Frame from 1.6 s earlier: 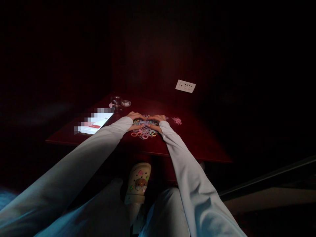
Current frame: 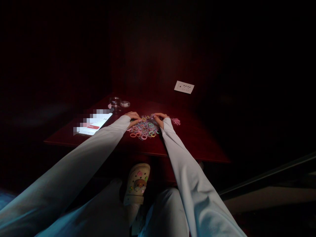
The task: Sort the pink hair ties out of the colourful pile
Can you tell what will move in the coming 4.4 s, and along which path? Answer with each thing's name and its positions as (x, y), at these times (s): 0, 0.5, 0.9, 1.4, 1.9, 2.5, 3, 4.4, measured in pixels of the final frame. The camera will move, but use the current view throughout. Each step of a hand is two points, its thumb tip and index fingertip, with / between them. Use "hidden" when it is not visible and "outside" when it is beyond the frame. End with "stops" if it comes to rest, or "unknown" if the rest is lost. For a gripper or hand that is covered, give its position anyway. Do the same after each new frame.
right hand: (153, 115)/(152, 115) (153, 115)/(151, 113) (149, 129)/(151, 123) (149, 123)/(151, 123) (155, 115)/(154, 118) (152, 117)/(150, 118) (155, 125)/(157, 125) (144, 122)/(144, 121)

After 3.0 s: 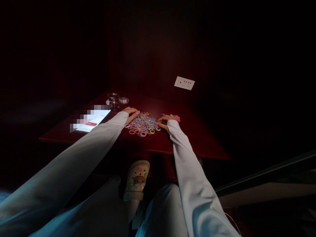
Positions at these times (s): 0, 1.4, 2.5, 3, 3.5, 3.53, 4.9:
right hand: (155, 122)/(156, 122) (143, 119)/(143, 117) (146, 117)/(147, 117) (146, 116)/(146, 119) (143, 115)/(144, 117) (144, 115)/(144, 117) (158, 119)/(160, 120)

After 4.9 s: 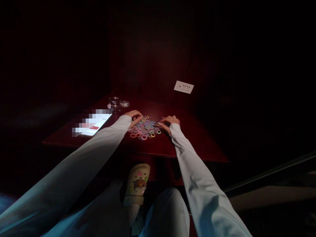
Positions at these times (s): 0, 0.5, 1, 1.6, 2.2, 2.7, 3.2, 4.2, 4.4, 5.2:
pile of colourful hair ties: (145, 128) (144, 128) (144, 128) (143, 128) (143, 128) (143, 128) (143, 128) (140, 129) (137, 129) (141, 128)
left hand: (142, 117)/(142, 118) (141, 117)/(141, 119) (141, 117)/(141, 119) (142, 117)/(142, 119) (141, 118)/(142, 119) (142, 118)/(142, 119) (139, 112)/(141, 117) (135, 111)/(135, 118) stops
right hand: (159, 122)/(161, 123) (155, 130)/(155, 126) (155, 122)/(155, 123) (148, 118)/(147, 118) (144, 124)/(148, 125) (150, 117)/(151, 119) (151, 116)/(148, 119) (145, 125)/(142, 123) (138, 129)/(136, 124) (140, 120)/(141, 119)

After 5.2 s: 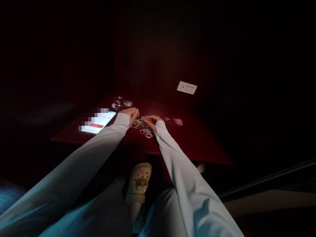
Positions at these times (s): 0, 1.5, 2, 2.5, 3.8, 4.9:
left hand: (137, 110)/(138, 118) (138, 111)/(137, 119) (138, 112)/(137, 120) (137, 110)/(134, 119) (135, 111)/(135, 115) (139, 120)/(139, 120)

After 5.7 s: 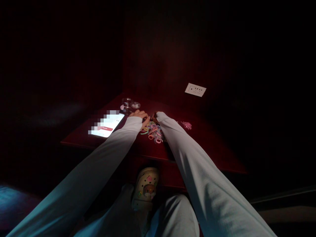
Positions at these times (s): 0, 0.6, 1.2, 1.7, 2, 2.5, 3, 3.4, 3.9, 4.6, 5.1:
pile of colourful hair ties: (154, 132) (157, 133) (158, 133) stops
left hand: (148, 117)/(147, 120) (153, 120)/(153, 120) (160, 129)/(159, 122) (158, 123)/(157, 122) (159, 123)/(157, 121) (159, 125)/(157, 123) (159, 125)/(157, 123) (158, 125)/(159, 121) (157, 119)/(158, 122) (156, 125)/(159, 122) (159, 126)/(159, 126)
right hand: (149, 119)/(153, 119) (158, 116)/(162, 119) (157, 117)/(161, 120) (162, 116)/(162, 121) (170, 114)/(166, 120) (164, 118)/(165, 124) (168, 116)/(167, 122) stops

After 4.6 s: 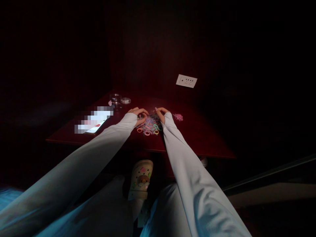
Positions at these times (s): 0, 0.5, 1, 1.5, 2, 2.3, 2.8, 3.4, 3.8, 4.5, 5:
left hand: (145, 117)/(147, 115) (147, 119)/(148, 119) (147, 117)/(147, 117) (144, 113)/(146, 116) (143, 111)/(142, 116) (140, 109)/(141, 115) (142, 111)/(142, 116) (143, 115)/(144, 116) (145, 117)/(145, 118) (144, 115)/(143, 119) (143, 120)/(144, 118)

